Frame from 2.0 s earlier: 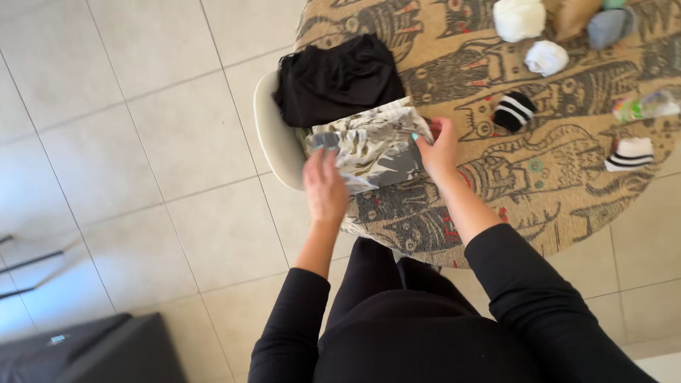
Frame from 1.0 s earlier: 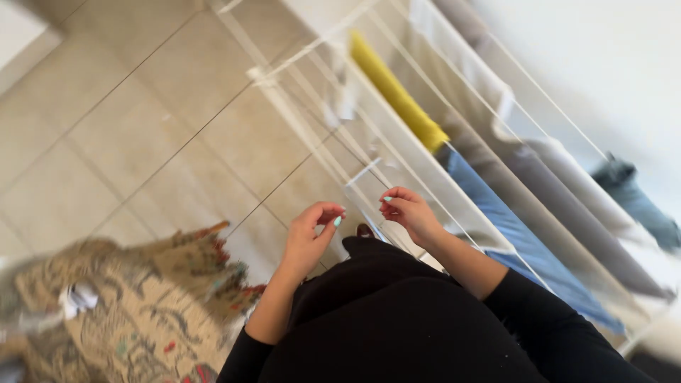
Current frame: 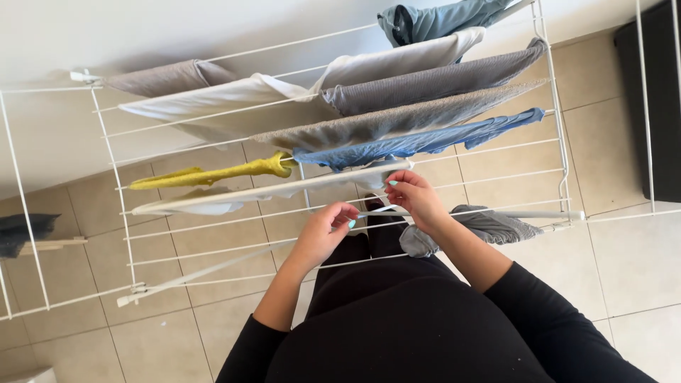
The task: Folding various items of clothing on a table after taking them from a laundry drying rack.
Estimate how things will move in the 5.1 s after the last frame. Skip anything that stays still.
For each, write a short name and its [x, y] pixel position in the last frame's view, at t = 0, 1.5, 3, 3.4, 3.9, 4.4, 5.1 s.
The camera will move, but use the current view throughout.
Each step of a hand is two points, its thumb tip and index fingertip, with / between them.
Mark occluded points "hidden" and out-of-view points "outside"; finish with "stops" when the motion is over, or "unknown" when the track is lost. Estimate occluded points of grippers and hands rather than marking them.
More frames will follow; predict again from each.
white drawstring sweatpants: [396, 63] [333, 62] [256, 67] [136, 214] outside outside outside
left hand: [350, 224]/[354, 212] [263, 60]/[271, 57] [171, 126]/[144, 102] outside outside outside outside
right hand: [395, 183]/[389, 181] [315, 96]/[312, 92] [225, 91]/[231, 63] [180, 141]/[168, 99] outside outside outside

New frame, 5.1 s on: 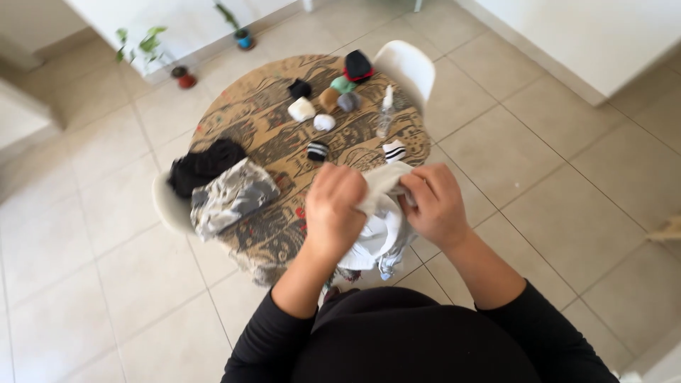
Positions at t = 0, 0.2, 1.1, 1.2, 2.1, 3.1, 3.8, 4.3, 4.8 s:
white drawstring sweatpants: [378, 218] [366, 220] [342, 231] [344, 228] [368, 234] [381, 228] [384, 236] [389, 220] [450, 195]
left hand: [357, 192]/[353, 193] [321, 192]/[325, 184] [342, 187]/[329, 189] [333, 176]/[320, 178] [367, 185]/[377, 176] [375, 180]/[372, 177] [394, 193]/[404, 187] [410, 166]/[393, 152] [361, 212]/[367, 201]
right hand: [403, 192]/[407, 177] [405, 168]/[402, 156] [355, 194]/[356, 175] [364, 188]/[365, 175] [386, 265]/[381, 251] [409, 214]/[392, 204] [407, 218]/[398, 212] [409, 190]/[408, 179] [536, 132]/[539, 129]

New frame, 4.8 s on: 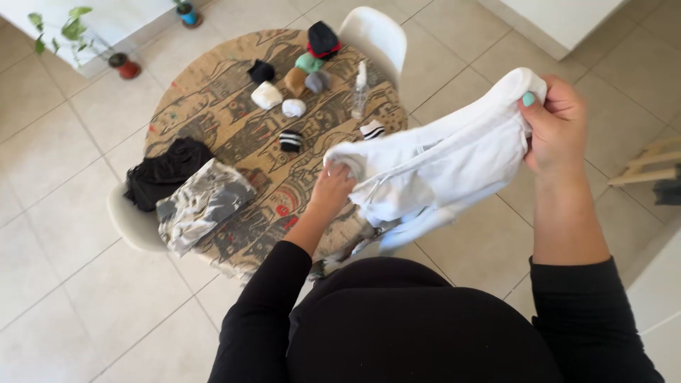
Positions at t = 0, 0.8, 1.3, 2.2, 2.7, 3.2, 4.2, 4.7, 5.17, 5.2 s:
white drawstring sweatpants: [436, 168] [460, 181] [466, 215] [466, 215] [469, 189] [427, 185] [411, 215] [375, 270] [398, 274] [395, 275]
left hand: [345, 194]/[350, 181] [452, 127]/[455, 111] [440, 198]/[457, 191] [457, 192]/[455, 143] [343, 129]/[343, 103] [308, 111]/[309, 88] [284, 258]/[265, 252] [352, 166]/[348, 138] [410, 159]/[401, 144] [418, 155]/[408, 140]
right hand: [524, 95]/[527, 92] [490, 169]/[496, 164] [493, 191]/[503, 187] [515, 196]/[523, 190] [633, 165]/[639, 144] [552, 206]/[549, 190] [547, 104]/[562, 103] [373, 145]/[370, 135] [432, 169]/[435, 164] [429, 170]/[433, 165]

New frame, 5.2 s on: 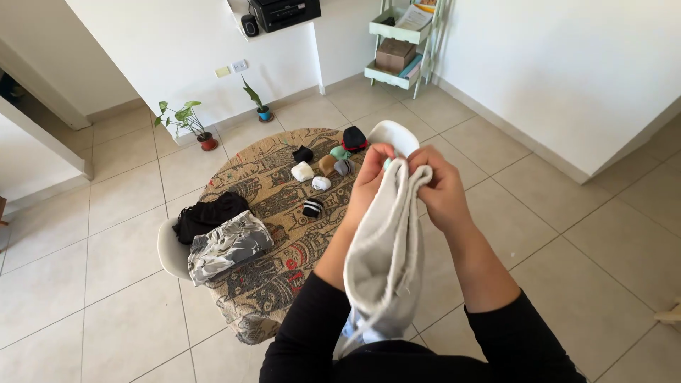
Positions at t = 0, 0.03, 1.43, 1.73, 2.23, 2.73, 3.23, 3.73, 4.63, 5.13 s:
white drawstring sweatpants: [385, 253] [383, 255] [461, 240] [435, 222] [349, 90] [364, 92] [345, 199] [324, 183] [315, 111] [314, 118]
left hand: [396, 166]/[392, 157] [402, 164]/[396, 156] [414, 262]/[431, 266] [448, 283]/[457, 285] [363, 104]/[376, 106] [285, 154]/[293, 155] [275, 244]/[274, 237] [259, 203]/[260, 190] [234, 82]/[207, 61] [242, 110]/[254, 106]
right hand: [415, 184]/[415, 177] [413, 185]/[414, 177] [523, 188]/[529, 170] [478, 141]/[482, 124] outside outside [386, 142]/[377, 153] [344, 165]/[339, 156] [344, 58]/[341, 47] [351, 54]/[348, 44]

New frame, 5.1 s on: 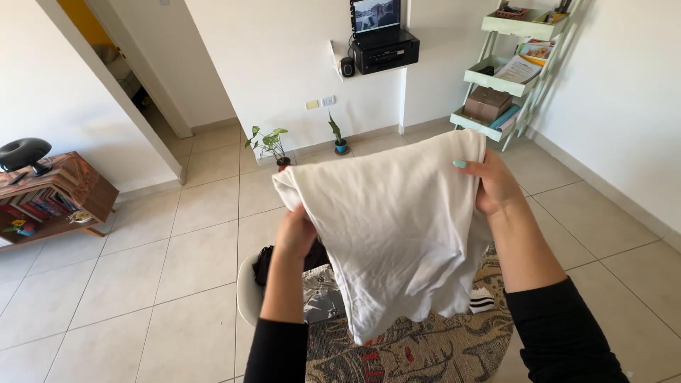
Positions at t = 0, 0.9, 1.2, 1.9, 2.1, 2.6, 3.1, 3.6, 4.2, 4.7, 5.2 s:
white drawstring sweatpants: [388, 229] [371, 150] [374, 265] [365, 325] [366, 323] [358, 316] [355, 296] [344, 263] [347, 265] [347, 267] [350, 271]
left hand: [302, 200]/[317, 192] [271, 138]/[277, 120] [294, 361]/[297, 341] outside outside [317, 382]/[318, 370] [327, 308]/[317, 296] [313, 261]/[310, 252] [320, 256]/[315, 257] [313, 242]/[310, 243] [316, 264]/[311, 251]
right hand: [457, 164]/[451, 145] [464, 95]/[461, 71] [484, 318]/[475, 305] [404, 380]/[408, 359] outside outside [388, 290]/[388, 290] [361, 231]/[360, 222] [355, 226]/[355, 225] [354, 231]/[355, 232] [374, 248]/[371, 235]

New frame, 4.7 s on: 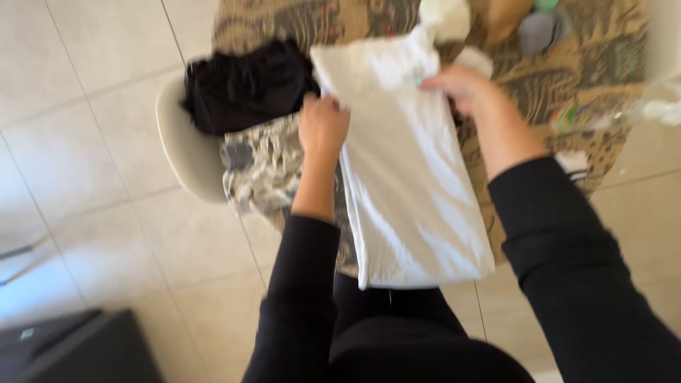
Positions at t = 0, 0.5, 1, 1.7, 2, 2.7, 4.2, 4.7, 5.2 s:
white drawstring sweatpants: [404, 165] [425, 212] [412, 231] [416, 233] [416, 257] [430, 331] [451, 338] [421, 261] [426, 261]
left hand: [341, 116]/[336, 114] [360, 191]/[350, 169] [347, 211]/[338, 208] [362, 212]/[349, 203] [358, 263]/[354, 241] [374, 323]/[387, 317] [395, 325]/[381, 281] [379, 211]/[374, 189] [390, 267]/[413, 255]
right hand: [421, 82]/[420, 78] [473, 157]/[474, 128] [451, 182]/[444, 180] [451, 181]/[456, 162] [464, 227]/[463, 201] [482, 305]/[463, 303] [533, 335]/[543, 273] [480, 221]/[495, 177] [499, 231]/[520, 216]

